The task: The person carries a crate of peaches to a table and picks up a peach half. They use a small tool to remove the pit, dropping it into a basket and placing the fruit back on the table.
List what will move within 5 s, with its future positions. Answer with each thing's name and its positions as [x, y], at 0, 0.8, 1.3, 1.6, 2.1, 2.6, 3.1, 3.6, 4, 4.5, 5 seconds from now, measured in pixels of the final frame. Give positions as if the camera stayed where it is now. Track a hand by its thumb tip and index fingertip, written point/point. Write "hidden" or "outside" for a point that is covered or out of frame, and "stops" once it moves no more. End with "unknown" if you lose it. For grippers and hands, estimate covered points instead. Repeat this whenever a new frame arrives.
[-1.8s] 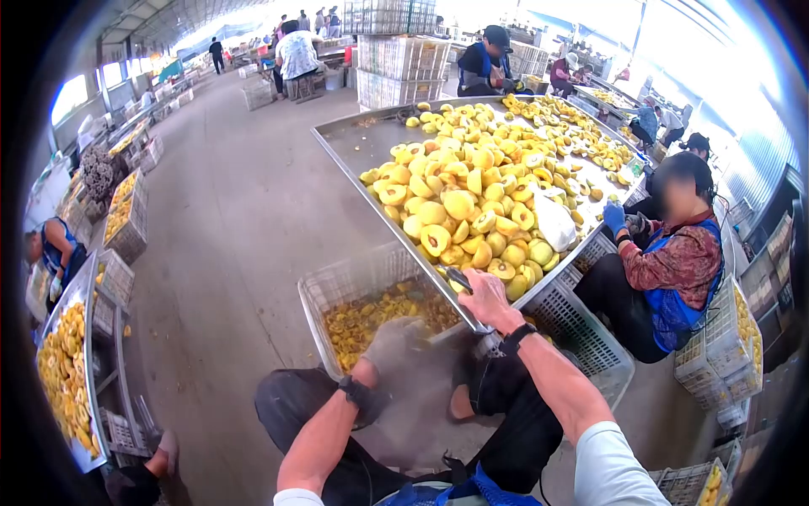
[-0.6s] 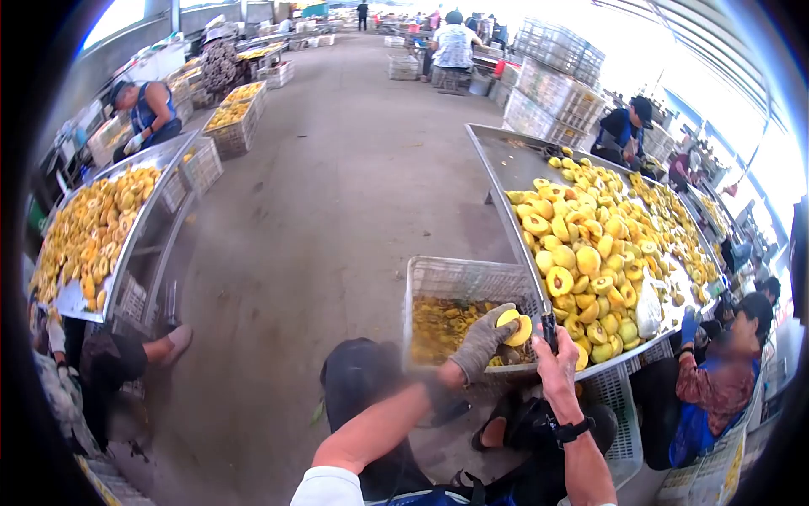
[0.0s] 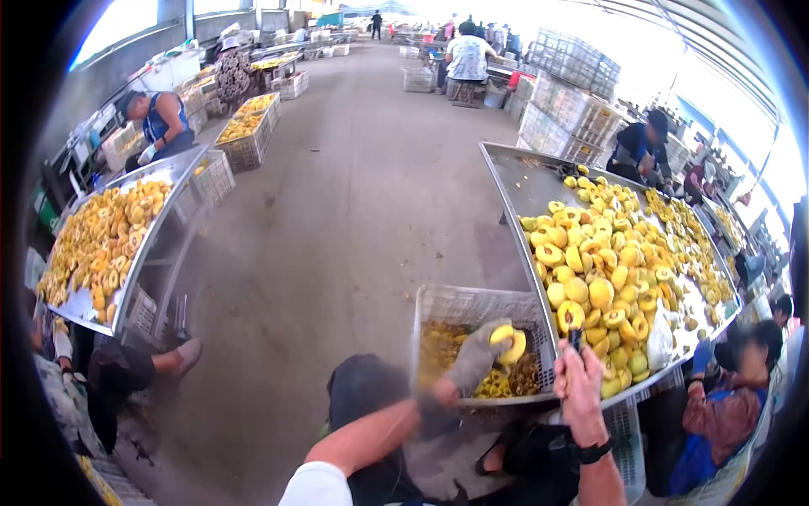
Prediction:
black-handled pitting tool: [575, 339] [593, 342] [524, 348] [528, 344] [518, 357] [522, 357] [521, 361] [511, 364] [512, 366] [516, 372] [514, 376]
yellow peach half: [508, 344] [504, 343] [491, 341] [491, 335] [500, 343] [504, 345] [504, 349] [499, 352] [501, 352] [505, 355] [509, 359]
left hand: [510, 338]/[509, 323] [510, 338]/[510, 321] [496, 332]/[492, 320] [494, 337]/[488, 323] [506, 341]/[499, 323] [510, 345]/[504, 326] [510, 349]/[504, 329] [505, 353]/[498, 331] [506, 354]/[498, 332] [510, 358]/[507, 334] [512, 365]/[513, 336]
right hand: [568, 347]/[560, 345] [584, 352]/[574, 344] [522, 356]/[520, 347] [528, 351]/[525, 348] [520, 362]/[520, 368] [523, 362]/[526, 365] [523, 364]/[526, 374] [512, 368]/[513, 380] [516, 368]/[514, 383] [520, 371]/[511, 390] [520, 376]/[509, 393]

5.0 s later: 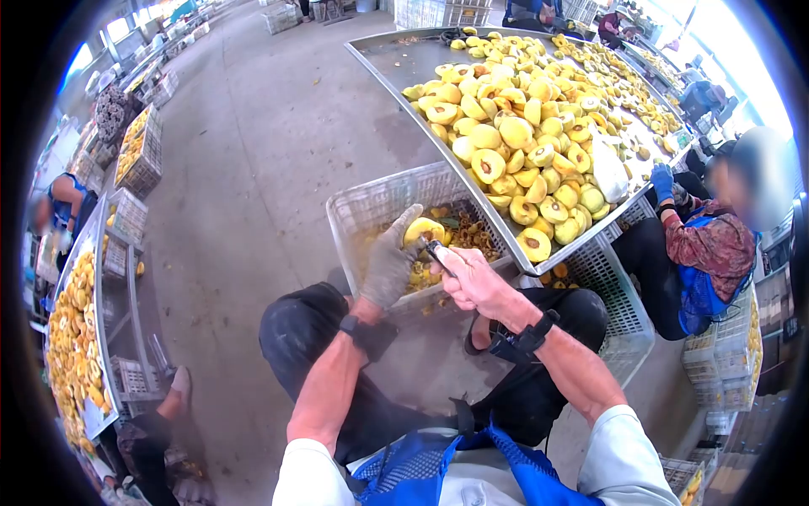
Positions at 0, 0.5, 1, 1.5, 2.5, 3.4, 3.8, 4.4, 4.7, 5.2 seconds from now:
black-handled pitting tool: [435, 250] [441, 254] [446, 257] [444, 259] [455, 274] [434, 270] [428, 272] [430, 262] [441, 233] [424, 251]
yellow peach half: [423, 234] [431, 238] [441, 240] [436, 242] [446, 254] [430, 253] [424, 252] [412, 253] stops
left hand: [429, 238]/[418, 207] [434, 242]/[429, 211] [438, 247]/[435, 216] [433, 245]/[435, 215] [445, 262]/[448, 234] [435, 234]/[440, 238] [418, 232]/[425, 238] [396, 225]/[416, 234] [386, 220]/[407, 229] [403, 221]/[417, 228]
right hand: [441, 248]/[438, 272] [442, 255]/[443, 276] [448, 257]/[451, 279] [445, 272]/[461, 268] [448, 285]/[460, 292] [440, 280]/[451, 274] [437, 289]/[443, 280] [435, 278]/[443, 269] [436, 243]/[446, 236] [425, 257]/[428, 244]

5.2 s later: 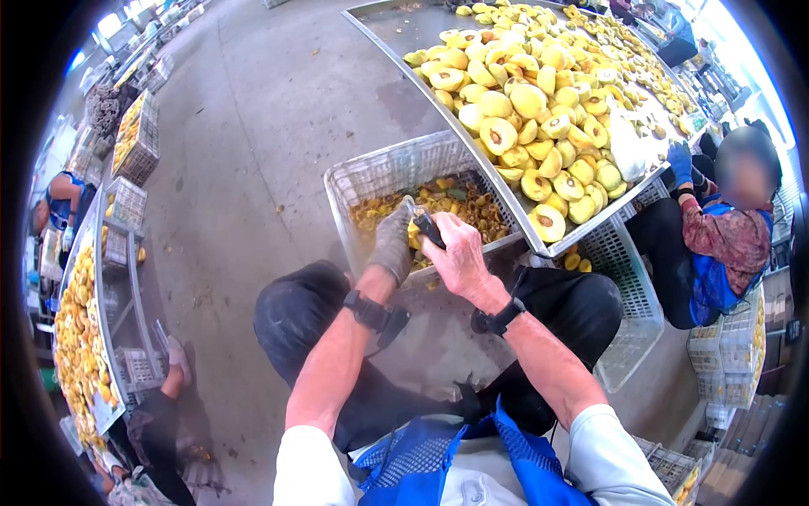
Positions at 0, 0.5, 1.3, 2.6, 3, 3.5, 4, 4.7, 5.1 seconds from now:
black-handled pitting tool: [427, 229] [466, 205] [616, 211] [497, 221] [492, 220] [484, 232] [495, 238] [491, 250] [486, 254]
yellow peach half: [415, 231] [433, 219] hidden hidden hidden hidden hidden hidden hidden
yellow peach half: [546, 223] [546, 223] [546, 223] [456, 201] [463, 204] [465, 209] [473, 214] [478, 225] [475, 227]
left hand: [405, 195]/[420, 203] [426, 202]/[431, 195] [486, 213]/[487, 187] [462, 207]/[452, 179] [470, 209]/[454, 180] [471, 219]/[455, 186] [475, 228]/[471, 188] [476, 237]/[480, 203] [479, 235]/[479, 207]
right hand: [428, 235]/[432, 221] [452, 216]/[467, 214] [609, 220]/[616, 218] [486, 227]/[502, 231] [484, 229]/[502, 231] [477, 242]/[494, 241] [490, 249]/[506, 255] [484, 263]/[500, 272] [479, 262]/[495, 260]

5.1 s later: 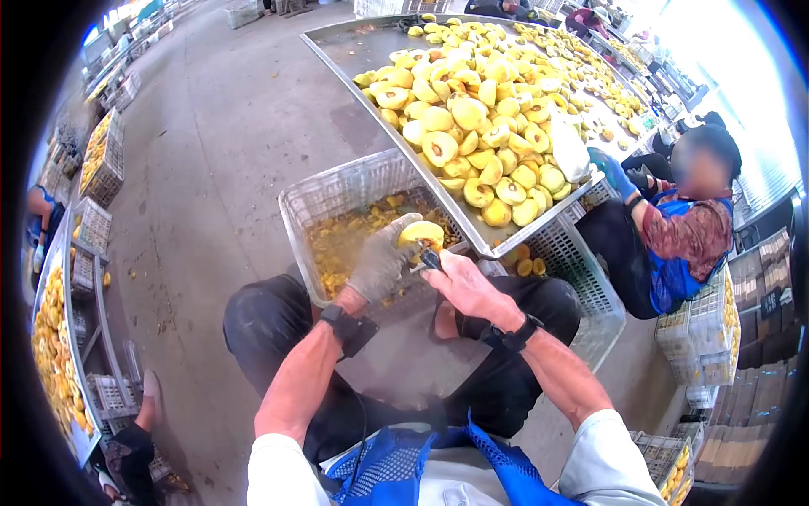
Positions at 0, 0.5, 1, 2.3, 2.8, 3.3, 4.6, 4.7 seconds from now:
black-handled pitting tool: [430, 259] [431, 261] [411, 262] [424, 217] [568, 208] [507, 157] [428, 211] [421, 206]
yellow peach half: [421, 237] [418, 247] [404, 242] [398, 233] [556, 260] hidden hidden hidden
left hand: [421, 242]/[420, 216] [414, 229]/[426, 222] [394, 214]/[409, 222] [381, 209]/[400, 211] [393, 205]/[414, 201] [394, 208]/[410, 204] [387, 213]/[370, 187] [392, 218]/[374, 187]
right hand: [423, 267]/[439, 265] [428, 276]/[444, 276] [418, 276]/[429, 266] [406, 227]/[412, 231] [560, 215]/[573, 212] [491, 164]/[508, 163] [401, 219]/[417, 221] [396, 213]/[415, 213]

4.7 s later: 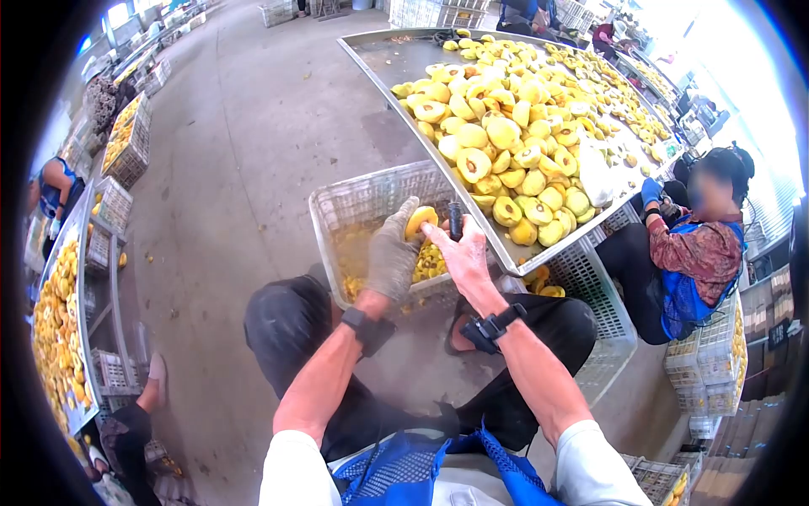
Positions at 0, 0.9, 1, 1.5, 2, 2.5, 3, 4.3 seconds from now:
black-handled pitting tool: [455, 219] [436, 236] [436, 235] [437, 243] [436, 243] [439, 248] [441, 243] [448, 252]
yellow peach half: [421, 223] [415, 222] [416, 222] [419, 227] [424, 228] [425, 231] [430, 227] [436, 239]
left hand: [426, 229]/[411, 197] [419, 222]/[405, 198] [419, 225]/[405, 200] [420, 231]/[408, 202] [425, 232]/[414, 204] [429, 233]/[417, 209] [433, 228]/[419, 206] [438, 237]/[430, 211]
right hand: [431, 224]/[448, 225] [427, 243]/[443, 248] [429, 243]/[443, 248] [431, 250]/[443, 254] [429, 256]/[433, 272] [435, 256]/[442, 259] [436, 252]/[441, 254] [442, 269]/[456, 266]

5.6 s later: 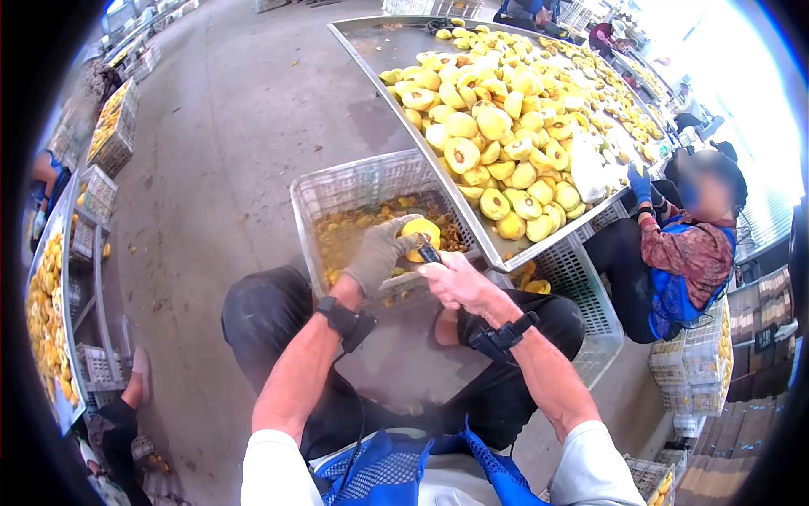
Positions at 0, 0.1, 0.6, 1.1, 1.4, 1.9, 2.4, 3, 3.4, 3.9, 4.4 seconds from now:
black-handled pitting tool: [429, 253] [429, 254] [419, 251] [424, 248] [435, 236] [433, 220] [441, 221] [453, 220] [586, 240] [469, 187] [489, 186]
yellow peach half: [421, 238] [420, 239] [415, 236] [413, 237] [395, 226] [401, 232] [416, 232] [429, 229] [565, 259] hidden hidden
yellow peach half: [494, 204] [494, 204] [494, 204] [494, 204] [494, 204] [494, 204] [494, 204] [494, 204] [494, 204] [485, 196] [476, 189]
left hand: [421, 236]/[421, 218] [418, 233]/[421, 218] [408, 227]/[413, 215] [403, 227]/[410, 218] [387, 216]/[391, 206] [402, 221]/[404, 214] [408, 235]/[415, 215] [404, 229]/[405, 219] [407, 239]/[413, 227] [404, 238]/[403, 226] [423, 240]/[421, 226]
right hand: [421, 266]/[440, 272] [422, 266]/[439, 271] [409, 262]/[421, 271] [425, 255]/[430, 269] [424, 243]/[433, 255] [413, 228]/[424, 228] [425, 231]/[439, 231] [442, 225]/[455, 225] [576, 242]/[589, 244] [475, 199]/[477, 184] [479, 198]/[491, 189]

